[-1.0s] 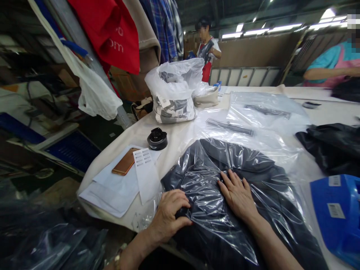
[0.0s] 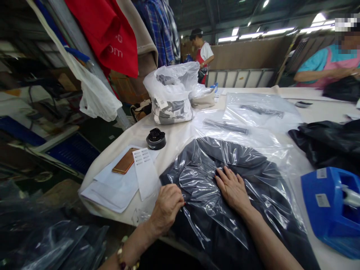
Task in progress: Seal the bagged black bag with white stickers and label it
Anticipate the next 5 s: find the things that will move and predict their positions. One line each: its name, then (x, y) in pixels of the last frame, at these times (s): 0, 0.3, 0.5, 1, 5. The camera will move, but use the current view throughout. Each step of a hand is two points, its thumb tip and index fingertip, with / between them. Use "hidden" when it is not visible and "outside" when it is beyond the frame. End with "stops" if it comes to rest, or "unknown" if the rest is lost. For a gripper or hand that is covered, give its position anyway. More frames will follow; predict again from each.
black bag in clear plastic wrap: (228, 199) (227, 199) (226, 198) (225, 200) (225, 191)
left hand: (183, 201)/(183, 205) (179, 211)/(186, 207) (186, 227)/(195, 215) (184, 224)/(196, 213) unknown

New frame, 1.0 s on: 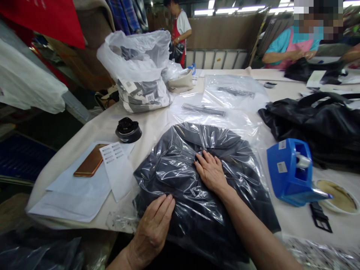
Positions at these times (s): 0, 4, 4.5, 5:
black bag in clear plastic wrap: (204, 184) (203, 176) stops
sheet of white barcode stickers: (118, 170) hidden (99, 170) (111, 164)

